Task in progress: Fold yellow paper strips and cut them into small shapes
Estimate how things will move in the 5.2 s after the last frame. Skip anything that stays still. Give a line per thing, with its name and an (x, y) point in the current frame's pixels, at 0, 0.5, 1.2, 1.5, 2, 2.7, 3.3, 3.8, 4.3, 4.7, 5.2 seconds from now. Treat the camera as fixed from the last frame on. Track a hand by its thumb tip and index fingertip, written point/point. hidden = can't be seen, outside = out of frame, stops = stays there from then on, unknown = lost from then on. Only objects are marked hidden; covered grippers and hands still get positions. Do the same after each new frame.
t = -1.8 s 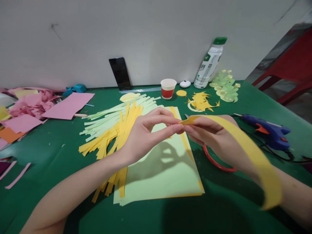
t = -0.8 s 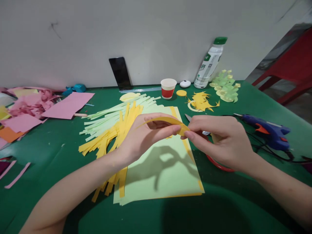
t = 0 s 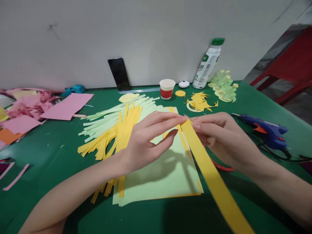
yellow paper strip: (207, 168) (208, 155) (230, 121) (218, 106) (178, 139) (199, 137) (159, 115) (160, 114) (159, 113) (165, 110) (168, 118)
left hand: (175, 132)/(192, 124) (177, 130)/(185, 130) (179, 133)/(173, 148) (178, 133)/(170, 148) (175, 126)/(169, 145) (180, 131)/(183, 132) (178, 124)/(179, 130) (180, 124)/(178, 132) (180, 129)/(177, 130) (180, 126)/(177, 133) (180, 130)/(180, 130)
right hand: (185, 127)/(198, 143) (180, 126)/(190, 143) (180, 132)/(181, 143) (176, 134)/(180, 136) (183, 130)/(175, 132) (182, 133)/(181, 140) (186, 130)/(181, 133) (188, 130)/(180, 135) (182, 132)/(184, 144) (182, 130)/(186, 146) (182, 132)/(187, 148)

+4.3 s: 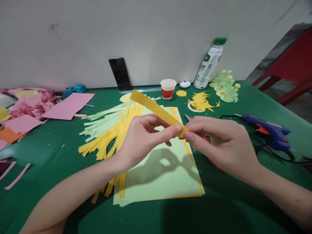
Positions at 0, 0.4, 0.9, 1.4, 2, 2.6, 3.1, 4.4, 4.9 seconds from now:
yellow paper strip: (161, 113) (167, 111) (170, 119) (213, 154) (208, 129) (203, 122) (201, 127) (179, 122) (173, 125)
left hand: (182, 130)/(179, 131) (182, 126)/(179, 134) (182, 131)/(182, 131) (181, 138)/(186, 138) (182, 133)/(185, 134) (184, 136)/(175, 152) (179, 139)/(165, 155) (182, 131)/(181, 137) (184, 127)/(186, 129)
right hand: (184, 133)/(186, 146) (184, 130)/(188, 148) (184, 133)/(189, 150) (182, 131)/(197, 150) (189, 132)/(186, 140) (182, 132)/(183, 144) (177, 139)/(182, 148) (184, 135)/(186, 140) (186, 132)/(187, 130)

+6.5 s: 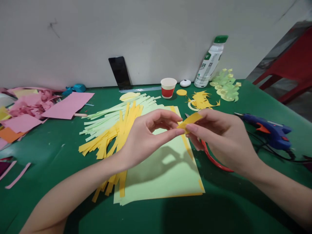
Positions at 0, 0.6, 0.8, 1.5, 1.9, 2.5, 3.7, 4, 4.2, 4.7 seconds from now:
yellow paper strip: (189, 122) (165, 142) (166, 143) (164, 149) (164, 147) (166, 147) (167, 153) (169, 160) (168, 163) (163, 151)
red and yellow handled scissors: (205, 145) (205, 145) (205, 145) (205, 145) (205, 145) (205, 145) (205, 145) (205, 145) (203, 138) (205, 136)
left hand: (187, 132)/(182, 128) (164, 146)/(162, 160) (163, 146)/(164, 159) (166, 151)/(165, 153) (165, 148)/(163, 150) (160, 149)/(166, 149) (168, 155)/(165, 167) (169, 160)/(159, 172) (167, 163)/(157, 176) (162, 151)/(153, 165)
right hand: (184, 127)/(186, 131) (162, 150)/(169, 148) (163, 151)/(170, 150) (165, 154)/(168, 157) (167, 150)/(168, 158) (166, 151)/(168, 159) (166, 154)/(169, 165) (194, 148)/(192, 145) (217, 147)/(215, 135) (219, 143)/(214, 133)

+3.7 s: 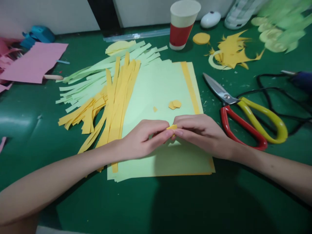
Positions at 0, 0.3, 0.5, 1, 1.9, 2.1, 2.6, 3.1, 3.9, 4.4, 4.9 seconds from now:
yellow paper strip: (173, 129) (175, 139) (174, 143) (167, 126) (158, 113) (159, 115) (160, 115) (161, 112) (161, 114) (169, 126) (171, 131)
red and yellow handled scissors: (234, 105) (234, 105) (236, 105) (242, 102) (200, 122) (197, 124) (198, 124) (197, 122) (220, 102) (215, 101) (215, 101)
left hand: (175, 131)/(168, 146) (176, 139)/(159, 154) (172, 143)/(157, 158) (167, 127)/(151, 146) (155, 114)/(150, 137) (158, 115)/(151, 139) (161, 116)/(152, 137) (157, 120)/(156, 134) (159, 115)/(158, 135) (168, 126)/(161, 146) (172, 131)/(165, 142)
right hand: (171, 131)/(174, 144) (215, 122)/(209, 118) (246, 120)/(246, 103) (251, 115)/(246, 100) (216, 132)/(186, 100) (214, 133)/(184, 99) (214, 133)/(188, 99) (213, 129)/(191, 99) (220, 113)/(221, 93) unknown

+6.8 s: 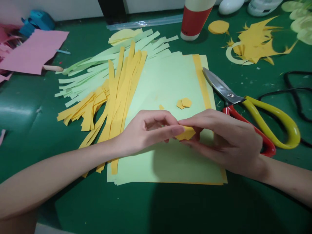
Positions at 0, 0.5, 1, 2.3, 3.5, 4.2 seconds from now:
yellow paper strip: (186, 133) (186, 130) (186, 130) (187, 129) (180, 130) (197, 97)
left hand: (183, 135)/(179, 137) (183, 134)/(179, 136) (185, 134)/(177, 135) (180, 126)/(177, 138) (182, 130)/(179, 135) (145, 82)/(147, 87)
right hand: (182, 139)/(177, 131) (183, 136)/(179, 130) (182, 135)/(176, 131) (181, 135)/(181, 131) (184, 130)/(187, 138) (207, 99)/(206, 104)

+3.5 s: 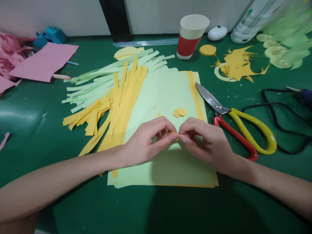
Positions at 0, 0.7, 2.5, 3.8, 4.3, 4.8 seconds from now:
yellow paper strip: (176, 136) (190, 109) (189, 115) stops
yellow paper strip: hidden hidden (185, 146) (166, 150) (156, 145) (165, 138)
left hand: (178, 136)/(175, 140) (147, 95)/(148, 98) (202, 187)/(169, 189) (184, 143)/(194, 143) (182, 131)/(183, 134) (182, 134)/(172, 145)
right hand: (179, 137)/(182, 143) (197, 110)/(197, 115) (199, 99)/(208, 117) (185, 134)/(187, 127) (180, 140)/(188, 140) (183, 148)/(195, 153)

